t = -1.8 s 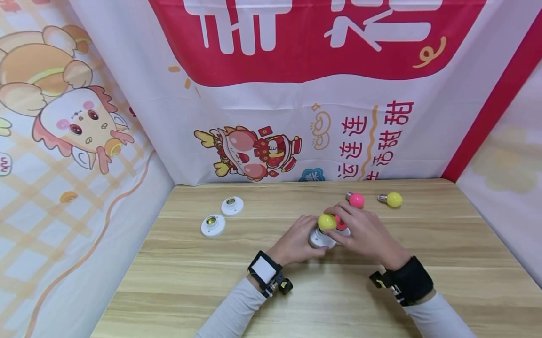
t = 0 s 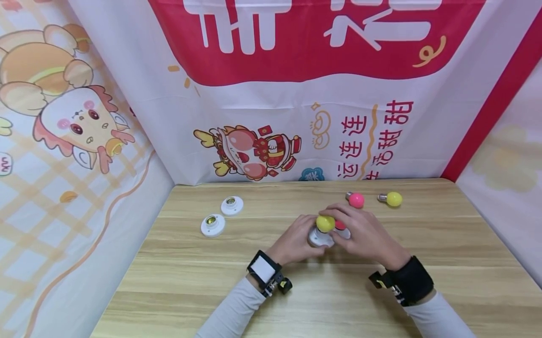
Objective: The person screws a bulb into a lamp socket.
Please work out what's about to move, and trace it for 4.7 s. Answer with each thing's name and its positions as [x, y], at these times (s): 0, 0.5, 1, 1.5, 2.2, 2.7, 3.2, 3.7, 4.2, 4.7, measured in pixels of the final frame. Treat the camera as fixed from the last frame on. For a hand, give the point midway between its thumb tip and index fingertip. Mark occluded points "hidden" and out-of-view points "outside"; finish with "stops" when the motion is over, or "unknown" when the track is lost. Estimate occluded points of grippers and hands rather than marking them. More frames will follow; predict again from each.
yellow light bulb: [325, 223] [325, 223] [325, 223] [327, 223] [326, 225] [326, 226] [323, 221] [316, 218] [312, 220] [311, 220]
white round lamp socket: [321, 238] [320, 238] [321, 238] [321, 238] [321, 240] [321, 241] [319, 236] [312, 232] stops
left hand: [322, 232] [322, 232] [322, 232] [323, 233] [325, 235] [326, 236] [320, 230] [310, 227] [309, 229] [305, 228]
right hand: [320, 223] [318, 223] [319, 224] [320, 224] [319, 226] [319, 226] [317, 222] [311, 219] [307, 220] [310, 216]

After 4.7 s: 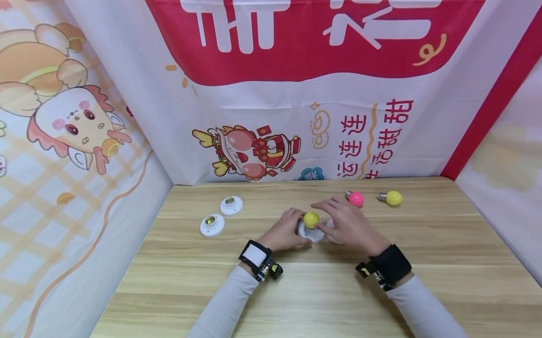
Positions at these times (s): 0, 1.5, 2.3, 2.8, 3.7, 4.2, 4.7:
pink light bulb: [356, 199] [355, 200] [359, 201] [360, 199] [354, 193] [350, 193] [345, 193]
white round lamp socket: [231, 205] [237, 204] [236, 205] [238, 203] [255, 201] [264, 203] [273, 205]
left hand: [305, 228] [237, 203] [233, 205] [234, 204] [253, 201] [263, 203] [272, 205]
right hand: [310, 216] [348, 197] [351, 201] [353, 199] [346, 193] [343, 191] [338, 192]

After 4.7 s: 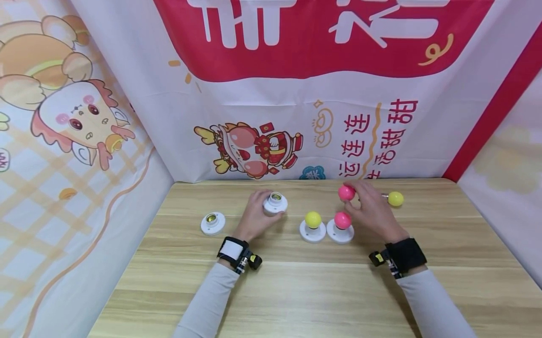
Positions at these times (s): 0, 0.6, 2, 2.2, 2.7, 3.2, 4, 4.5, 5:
pink light bulb: [346, 192] [341, 192] [327, 193] [325, 195] [322, 199] [322, 199] [323, 202] stops
white round lamp socket: [275, 203] [288, 204] [314, 215] [315, 215] [314, 217] [315, 218] [316, 219] stops
left hand: [274, 203] [287, 206] [314, 216] [316, 216] [318, 214] [318, 215] [319, 217] stops
right hand: [340, 192] [332, 192] [321, 193] [319, 195] [315, 199] [317, 202] stops

